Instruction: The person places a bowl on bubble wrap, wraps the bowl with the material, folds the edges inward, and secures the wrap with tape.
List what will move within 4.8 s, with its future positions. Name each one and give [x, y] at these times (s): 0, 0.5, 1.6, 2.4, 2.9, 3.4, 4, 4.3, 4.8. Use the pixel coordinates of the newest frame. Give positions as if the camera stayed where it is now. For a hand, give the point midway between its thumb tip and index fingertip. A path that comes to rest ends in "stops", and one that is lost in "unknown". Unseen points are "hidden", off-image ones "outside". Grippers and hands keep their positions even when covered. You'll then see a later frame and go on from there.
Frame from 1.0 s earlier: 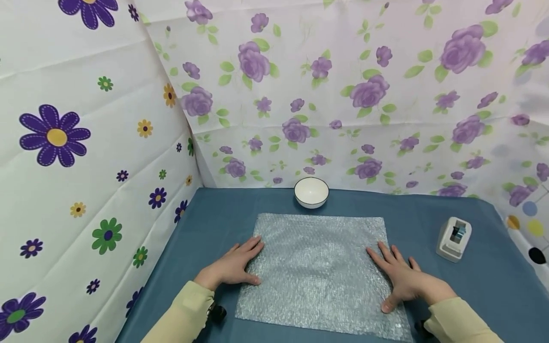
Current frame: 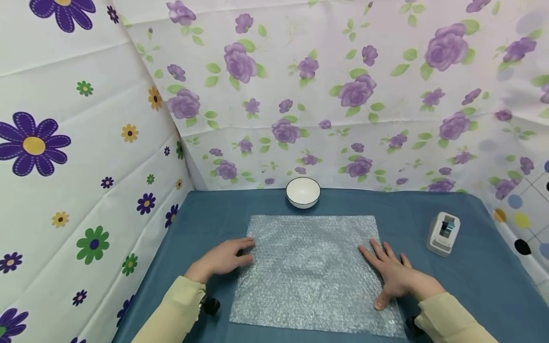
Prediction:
left hand: [252, 247] [253, 247] [268, 208] [278, 192] [283, 194] [289, 195] stops

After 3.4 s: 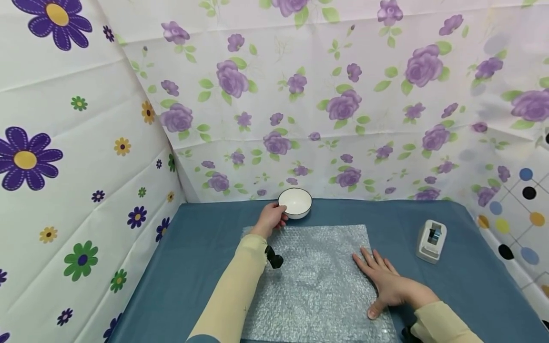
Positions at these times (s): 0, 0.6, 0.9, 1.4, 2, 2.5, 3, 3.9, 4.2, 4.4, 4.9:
white bowl with dark rim: [295, 203] [295, 202] [295, 202] [295, 203] [294, 203] [292, 201] [291, 203] [302, 238] [308, 252] [310, 258] [310, 264]
left hand: [281, 204] [282, 205] [283, 206] [284, 206] [283, 207] [280, 206] [279, 207] [285, 236] [291, 247] [293, 252] [293, 257]

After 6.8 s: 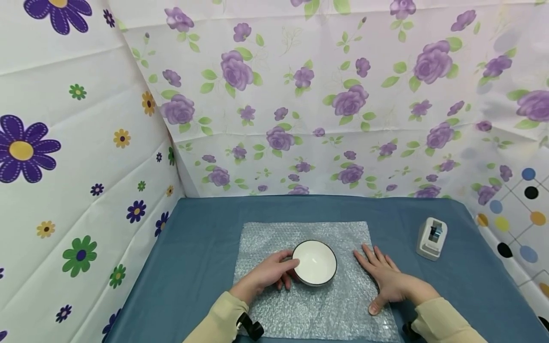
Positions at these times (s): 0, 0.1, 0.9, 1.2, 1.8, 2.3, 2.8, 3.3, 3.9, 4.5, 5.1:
left hand: [296, 253] [295, 253] [277, 246] [283, 260] [278, 264] stops

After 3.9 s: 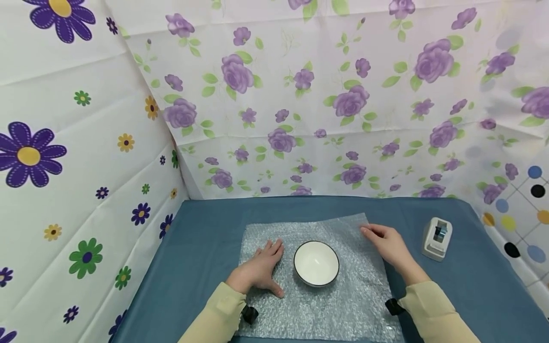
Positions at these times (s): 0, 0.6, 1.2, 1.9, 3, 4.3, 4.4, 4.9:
right hand: [354, 224] [340, 236] [328, 249] [310, 265] [304, 270] [309, 283] stops

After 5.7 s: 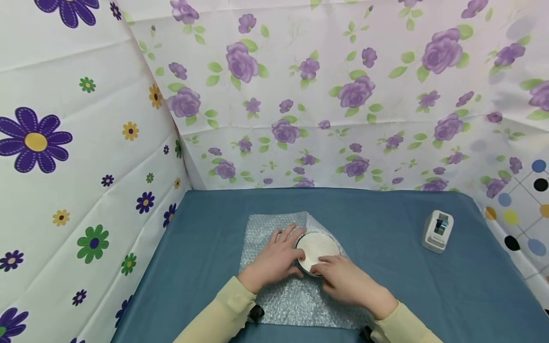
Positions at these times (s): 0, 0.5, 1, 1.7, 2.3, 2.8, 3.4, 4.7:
clear bubble wrap sheet: [310, 270] [310, 270] [310, 270] [310, 271] [309, 271] [310, 271] [303, 271] [298, 267]
right hand: [312, 274] [313, 274] [314, 274] [368, 289] [360, 309] [377, 308] [345, 279] [324, 242]

